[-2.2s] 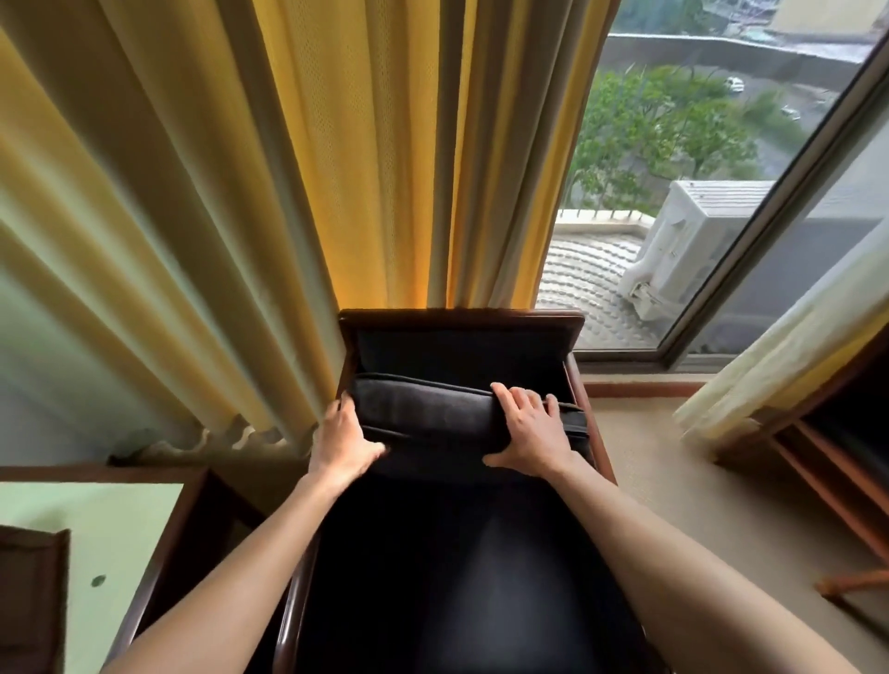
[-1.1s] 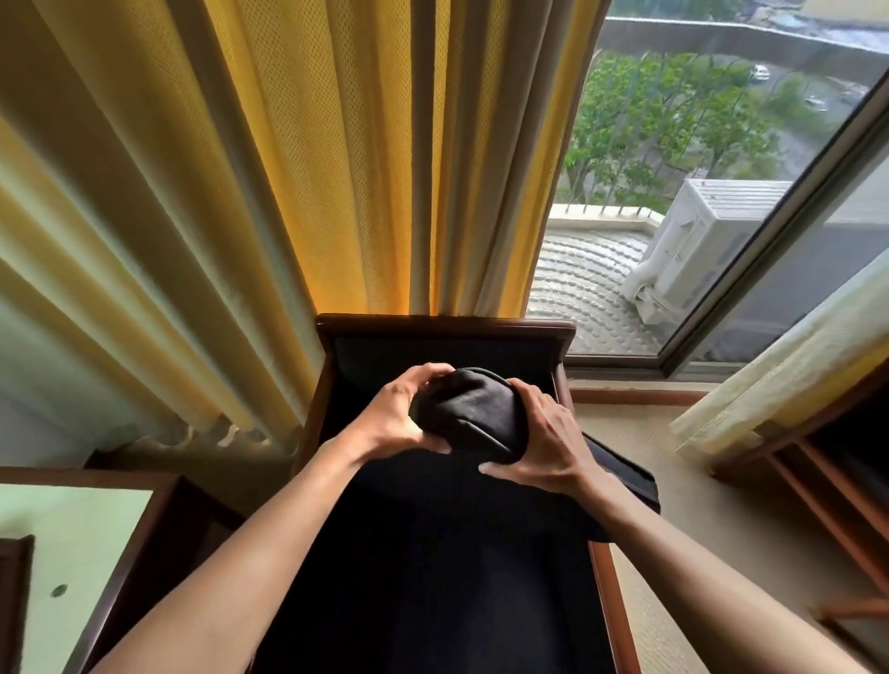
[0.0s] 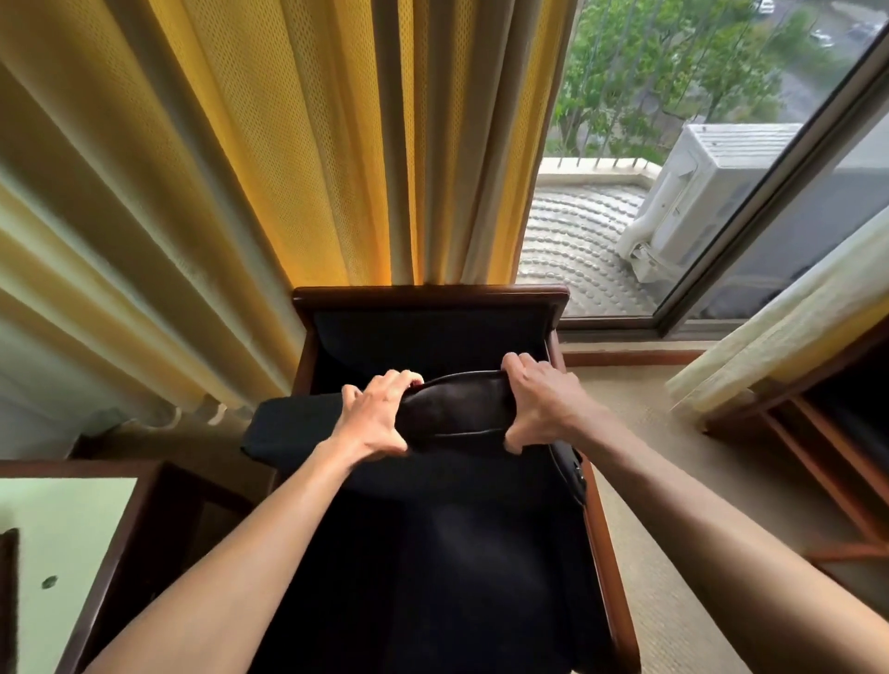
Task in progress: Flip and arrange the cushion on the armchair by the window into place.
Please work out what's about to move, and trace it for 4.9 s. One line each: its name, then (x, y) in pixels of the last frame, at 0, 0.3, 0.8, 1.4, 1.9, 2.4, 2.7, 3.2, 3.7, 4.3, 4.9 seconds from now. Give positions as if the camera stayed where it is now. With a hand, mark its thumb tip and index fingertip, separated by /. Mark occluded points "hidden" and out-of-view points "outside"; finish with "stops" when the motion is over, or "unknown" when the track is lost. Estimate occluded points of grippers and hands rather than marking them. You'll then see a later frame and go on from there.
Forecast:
black back cushion: (424, 442) (409, 440) (398, 433) (431, 365) (428, 369) (429, 358) (429, 352) (430, 346) (435, 359) (431, 342) (433, 353)
left hand: (406, 449)/(419, 385) (391, 466)/(401, 386) (343, 447)/(351, 396) (384, 375)/(400, 328) (384, 377)/(400, 334) (384, 384)/(391, 318) (386, 379)/(385, 325) (379, 364)/(391, 314) (384, 384)/(394, 335) (424, 330)/(418, 307) (340, 331)/(329, 319)
right hand: (510, 449)/(508, 383) (455, 466)/(450, 391) (428, 445)/(428, 397) (477, 375)/(473, 332) (468, 377)/(461, 336) (471, 380)/(471, 319) (471, 373)/(470, 329) (479, 368)/(468, 315) (489, 389)/(481, 330) (451, 330)/(456, 307) (505, 329)/(511, 313)

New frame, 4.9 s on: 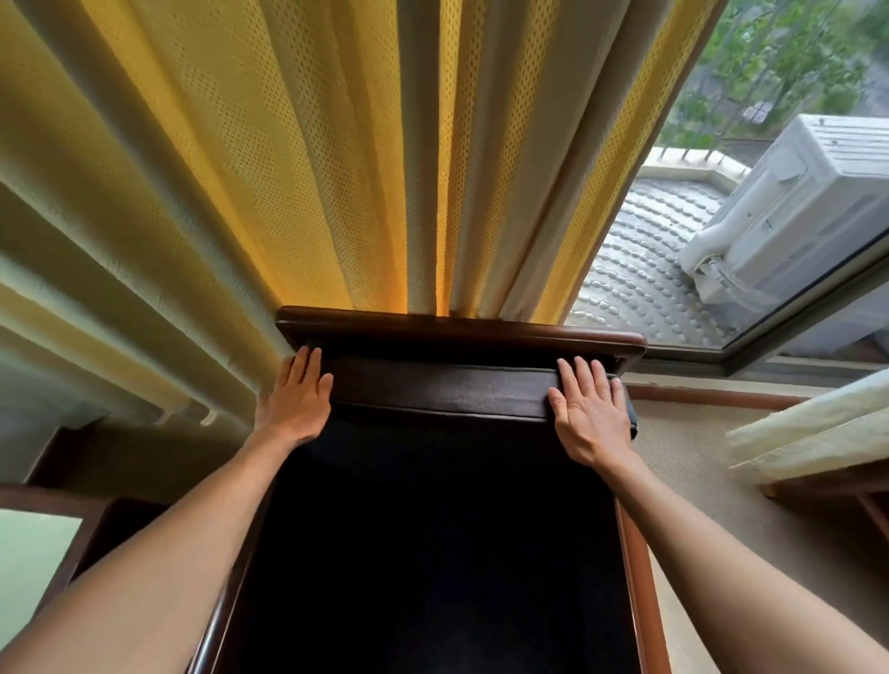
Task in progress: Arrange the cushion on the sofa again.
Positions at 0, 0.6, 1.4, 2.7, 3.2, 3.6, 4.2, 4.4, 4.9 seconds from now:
black back cushion: (451, 420) (308, 663) hidden hidden hidden hidden hidden hidden hidden
left hand: (326, 376)/(315, 353) outside unknown
right hand: (555, 390)/(564, 363) outside unknown

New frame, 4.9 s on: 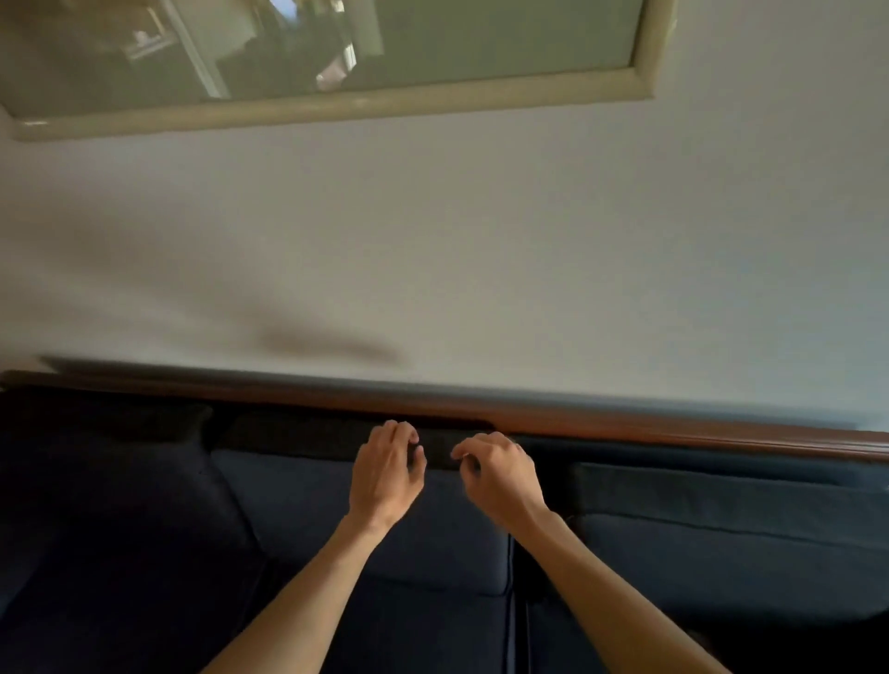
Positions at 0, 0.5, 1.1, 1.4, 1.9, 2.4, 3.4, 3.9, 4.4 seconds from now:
dark navy back cushion: (354, 507) (369, 494) (380, 507) (377, 497) (392, 503) stops
dark navy back cushion: (118, 479) (118, 479) (118, 479) (118, 479) (118, 479) (118, 479) (66, 456) (62, 476) (58, 467)
left hand: (418, 449)/(414, 447) (322, 489)/(329, 416) (323, 504)/(336, 431) (346, 465)/(359, 436) (328, 493)/(333, 428) (278, 476)/(285, 448) (20, 455)/(48, 407) (14, 474)/(49, 430) (13, 476)/(43, 426)
right hand: (469, 455)/(452, 450) (391, 503)/(400, 416) (407, 515)/(419, 436) (381, 482)/(394, 445) (426, 511)/(428, 444) (355, 519)/(364, 473) (124, 468)/(153, 417) (125, 493)/(154, 443) (132, 483)/(160, 431)

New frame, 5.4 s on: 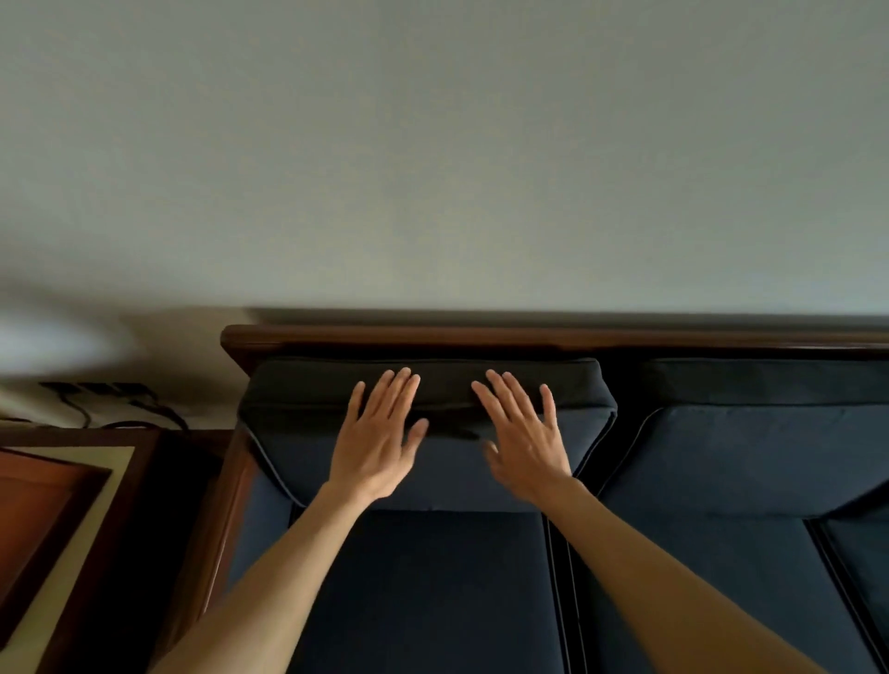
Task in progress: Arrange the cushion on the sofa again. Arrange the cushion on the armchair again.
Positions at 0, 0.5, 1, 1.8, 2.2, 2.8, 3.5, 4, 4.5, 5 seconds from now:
dark navy back cushion: (428, 431) (438, 452) (438, 452) (438, 452) (438, 452) hidden hidden hidden hidden hidden
left hand: (424, 420)/(412, 375) (347, 416)/(321, 371) (387, 411)/(382, 380) unknown
right hand: (488, 445)/(482, 381) (537, 428)/(557, 371) (511, 429)/(507, 391) unknown

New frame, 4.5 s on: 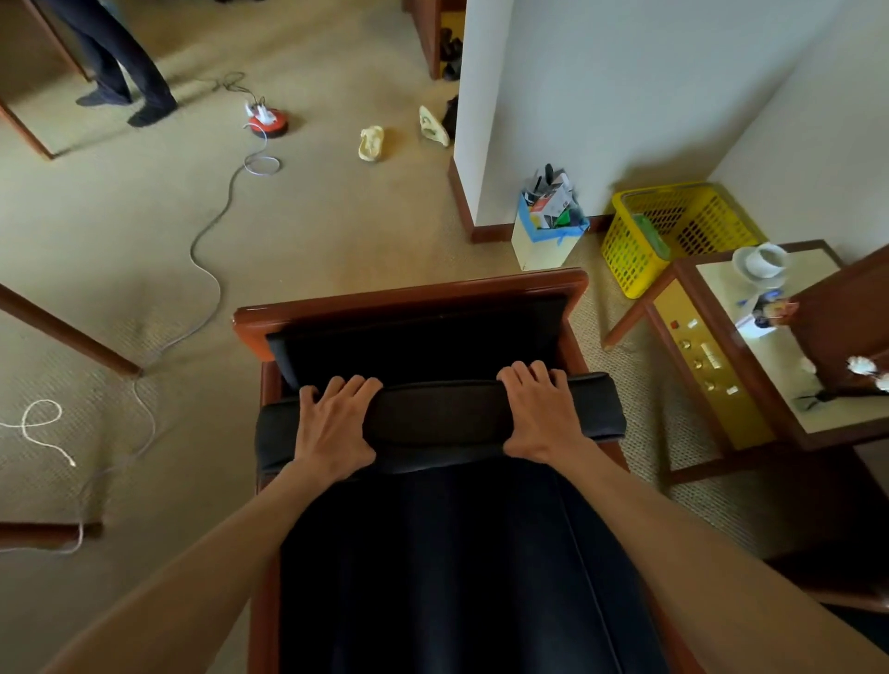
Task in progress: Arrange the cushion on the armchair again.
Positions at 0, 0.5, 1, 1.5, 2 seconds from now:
black back cushion: (439, 424) (442, 436) (434, 394) (429, 387) (436, 383)
left hand: (367, 454)/(377, 392) (378, 484)/(373, 396) (389, 395)/(370, 354) (385, 393)/(384, 347) (420, 357)/(412, 326)
right hand: (510, 447)/(505, 385) (483, 483)/(473, 409) (501, 368)/(496, 335) (490, 406)/(467, 397) (483, 348)/(481, 323)

